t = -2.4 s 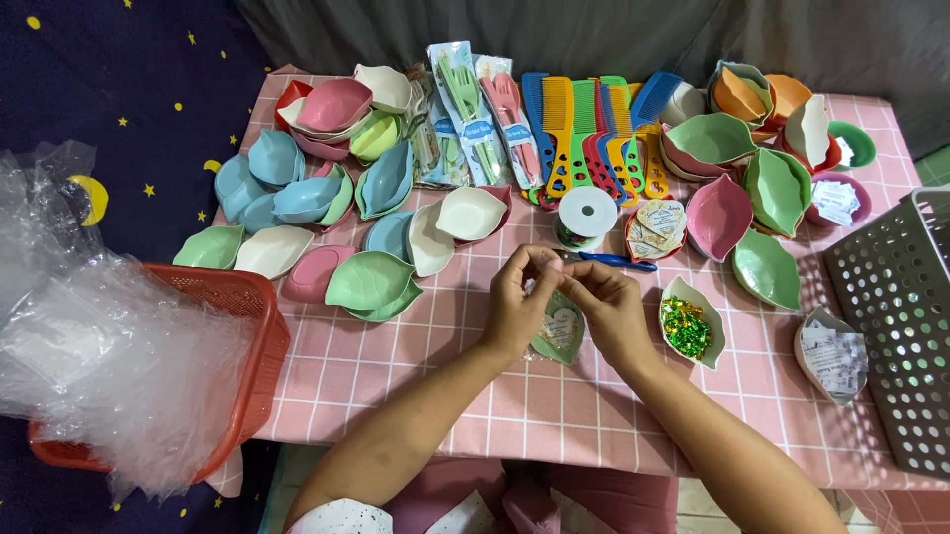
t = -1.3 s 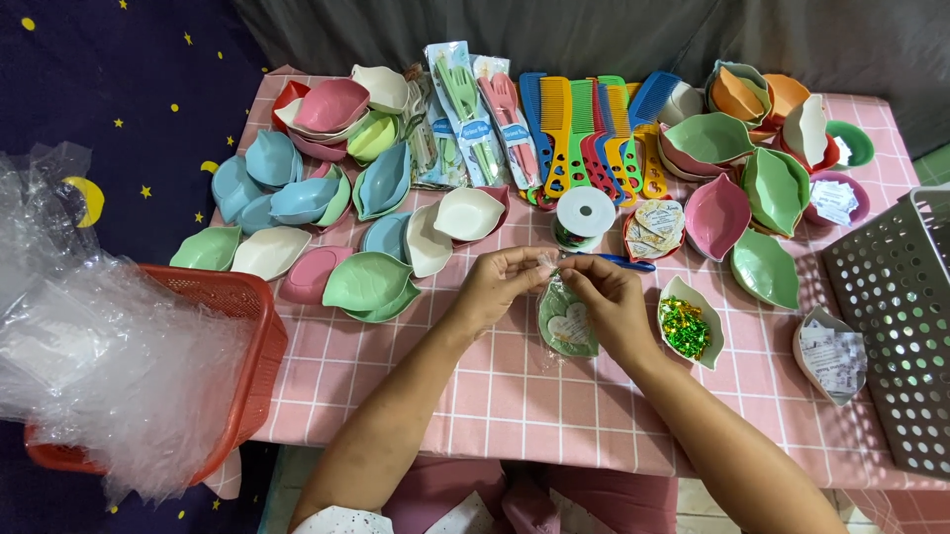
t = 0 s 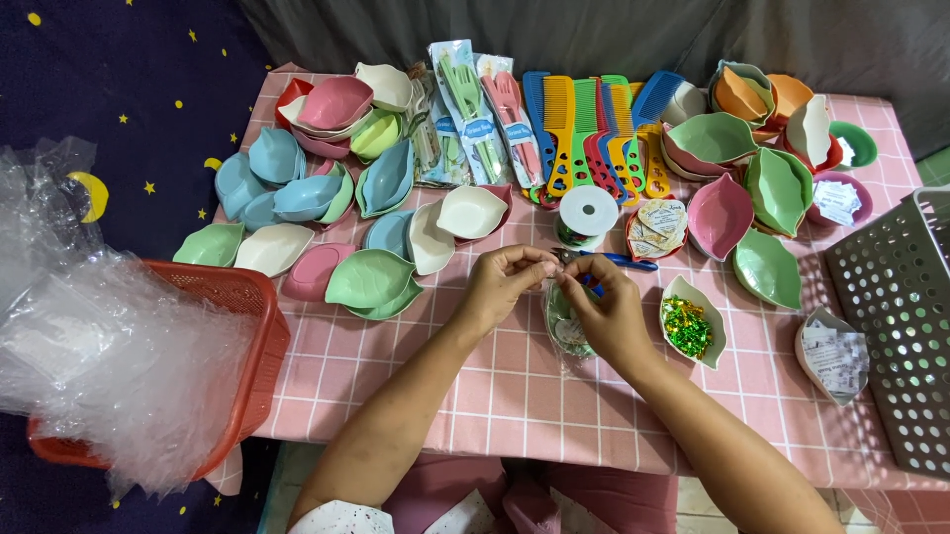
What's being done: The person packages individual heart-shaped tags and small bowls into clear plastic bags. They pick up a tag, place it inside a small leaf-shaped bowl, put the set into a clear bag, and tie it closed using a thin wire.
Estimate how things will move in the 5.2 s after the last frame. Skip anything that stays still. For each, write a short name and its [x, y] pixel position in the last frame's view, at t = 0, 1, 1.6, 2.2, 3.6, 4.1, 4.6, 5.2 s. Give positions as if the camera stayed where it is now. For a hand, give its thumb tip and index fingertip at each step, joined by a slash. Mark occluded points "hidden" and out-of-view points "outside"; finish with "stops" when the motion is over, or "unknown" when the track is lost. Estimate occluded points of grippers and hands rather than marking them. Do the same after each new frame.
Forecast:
green leaf bowl with heart tag in clear bag: [566, 322] [568, 322] [570, 320] [551, 318] [555, 320] [553, 290] [551, 305] hidden
left hand: [555, 265]/[556, 255] [562, 271]/[563, 260] [566, 267]/[562, 255] [559, 261]/[558, 248] [578, 284]/[572, 269] [571, 280]/[573, 264] [571, 278]/[564, 266] [575, 280]/[569, 277]
right hand: [551, 278]/[557, 278] [563, 275]/[574, 272] [564, 273]/[558, 270] [559, 273]/[560, 270] [576, 268]/[579, 266] [578, 279]/[575, 268] [577, 275]/[575, 269] [575, 285]/[579, 283]

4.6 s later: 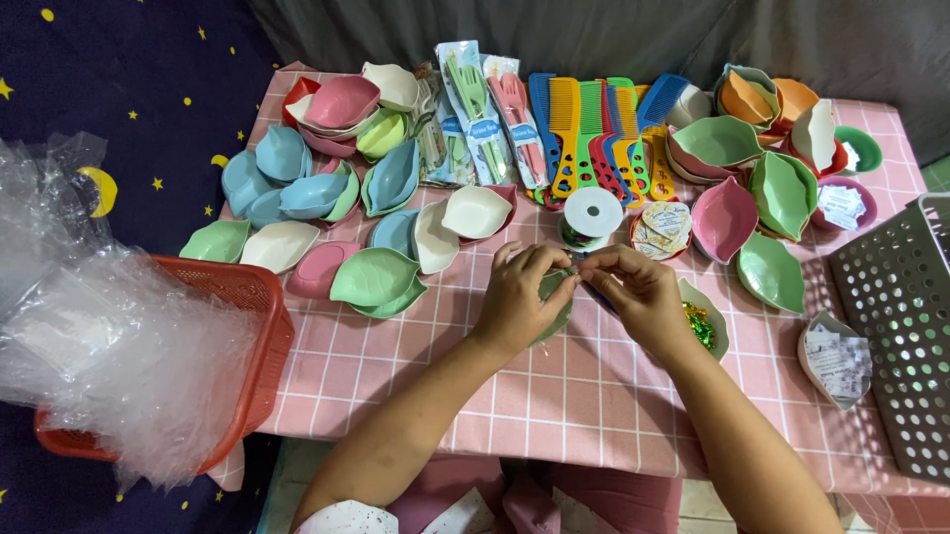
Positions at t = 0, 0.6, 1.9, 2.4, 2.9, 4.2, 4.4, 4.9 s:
green leaf bowl with heart tag in clear bag: [555, 304] hidden [561, 340] [555, 349] [554, 353] [567, 327] [566, 329] [560, 316]
left hand: [575, 278]/[568, 266] [580, 280]/[574, 276] [579, 283]/[585, 286] [584, 299]/[577, 291] [585, 304]/[575, 297] [557, 257]/[560, 253] [560, 268]/[560, 253] [547, 255]/[545, 247]
right hand: [581, 275]/[579, 269] [580, 285]/[584, 282] [584, 277]/[585, 271] [584, 275]/[581, 272] [584, 279]/[581, 278] [558, 288]/[554, 268] [558, 290]/[555, 274] [579, 277]/[572, 264]

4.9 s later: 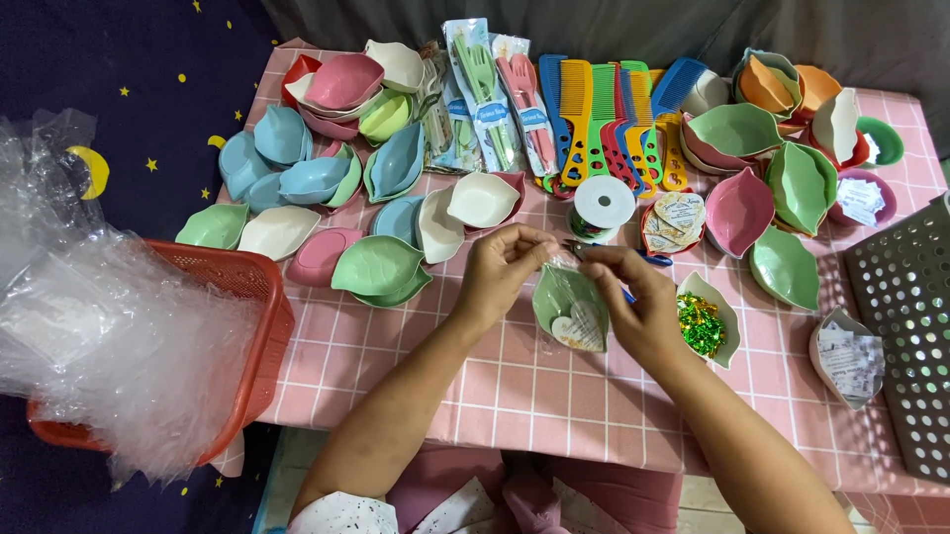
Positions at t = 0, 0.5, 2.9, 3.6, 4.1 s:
green leaf bowl with heart tag in clear bag: [570, 309] [592, 253] hidden hidden hidden
left hand: [557, 246]/[555, 237] [528, 227]/[527, 215] [490, 221]/[506, 214] [563, 292]/[563, 260] [268, 402]/[260, 397]
right hand: [591, 269]/[584, 256] [620, 257]/[641, 210] [944, 236]/[944, 247] [706, 227]/[716, 241] [708, 223]/[717, 240]

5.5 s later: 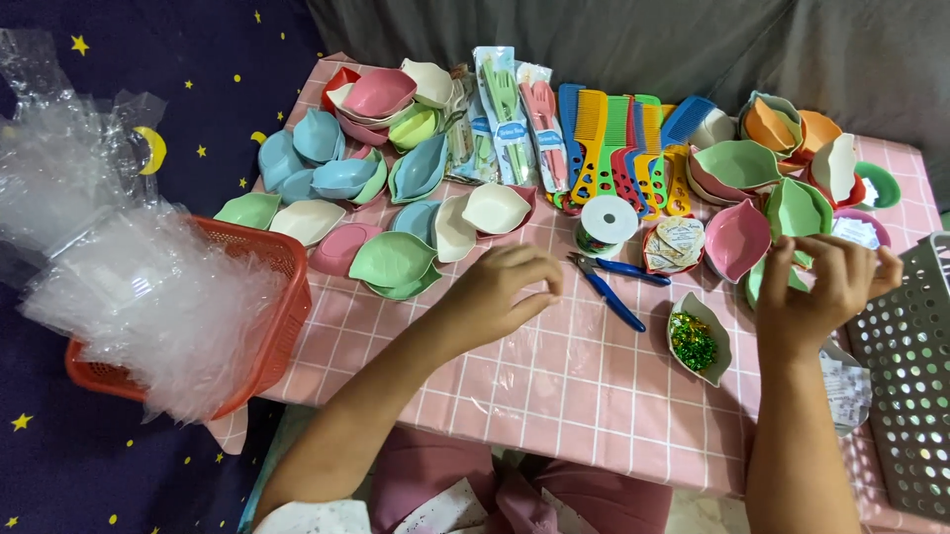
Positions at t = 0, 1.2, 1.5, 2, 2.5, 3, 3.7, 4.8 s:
pink leaf-shaped bowl: [736, 239] [736, 239] [747, 228] [761, 233] [651, 268] [599, 301] [558, 329] [554, 327]
clear plastic bag: [512, 371] [550, 373] [552, 380] [551, 387] [558, 385] [546, 378] [533, 373] [533, 373]
left hand: [551, 296]/[551, 295] [537, 317]/[559, 303] [552, 313]/[564, 316] [569, 313]/[580, 320] [575, 318]/[587, 326] [583, 313]/[588, 311] [586, 309]/[595, 311] [584, 305]/[592, 308]
right hand: [790, 236]/[791, 249] [770, 245]/[786, 238] [781, 249]/[807, 223] [818, 255]/[829, 214] [717, 264]/[711, 250] [644, 285]/[631, 277] [696, 254]/[692, 247] [696, 236]/[706, 223]

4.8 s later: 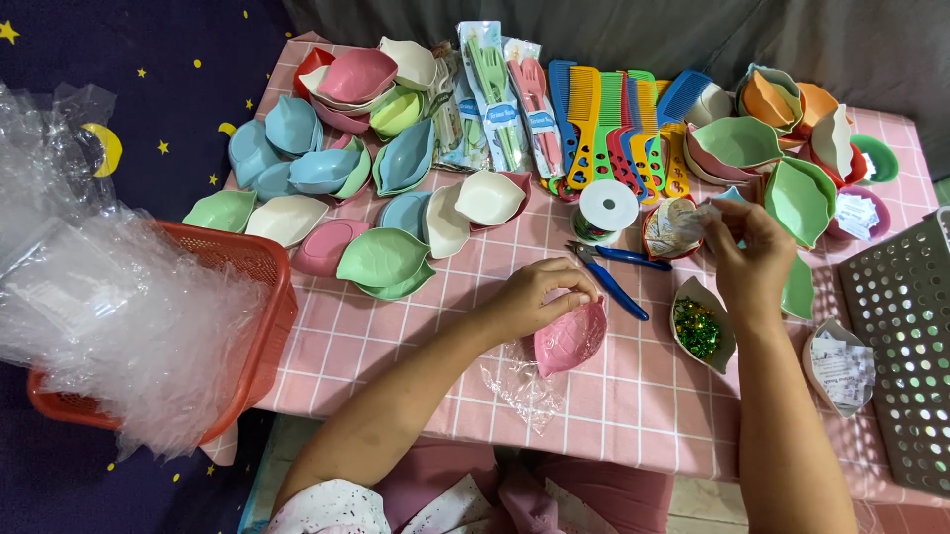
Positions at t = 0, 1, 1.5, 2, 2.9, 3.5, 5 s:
pink leaf-shaped bowl: [570, 334] [565, 329] [559, 330] [561, 322] [545, 343] [546, 348] [557, 352]
clear plastic bag: [537, 371] [539, 360] [536, 352] [541, 351] [538, 347] [544, 346] [554, 350]
heart-shaped paper tag: [689, 221] [569, 317] [558, 331] [556, 329] [539, 346] [542, 351] [551, 356]
left hand: [588, 298]/[596, 300] [582, 286]/[591, 286] [583, 285]/[592, 285] [551, 275]/[545, 268] [568, 272]/[572, 273] [570, 272]/[573, 274] [595, 320]/[582, 329]
right hand: [700, 221]/[711, 207] [600, 296]/[603, 309] [584, 313]/[594, 320] [589, 298]/[594, 282] [583, 318]/[589, 253] [585, 317]/[584, 265] [591, 301]/[589, 303]

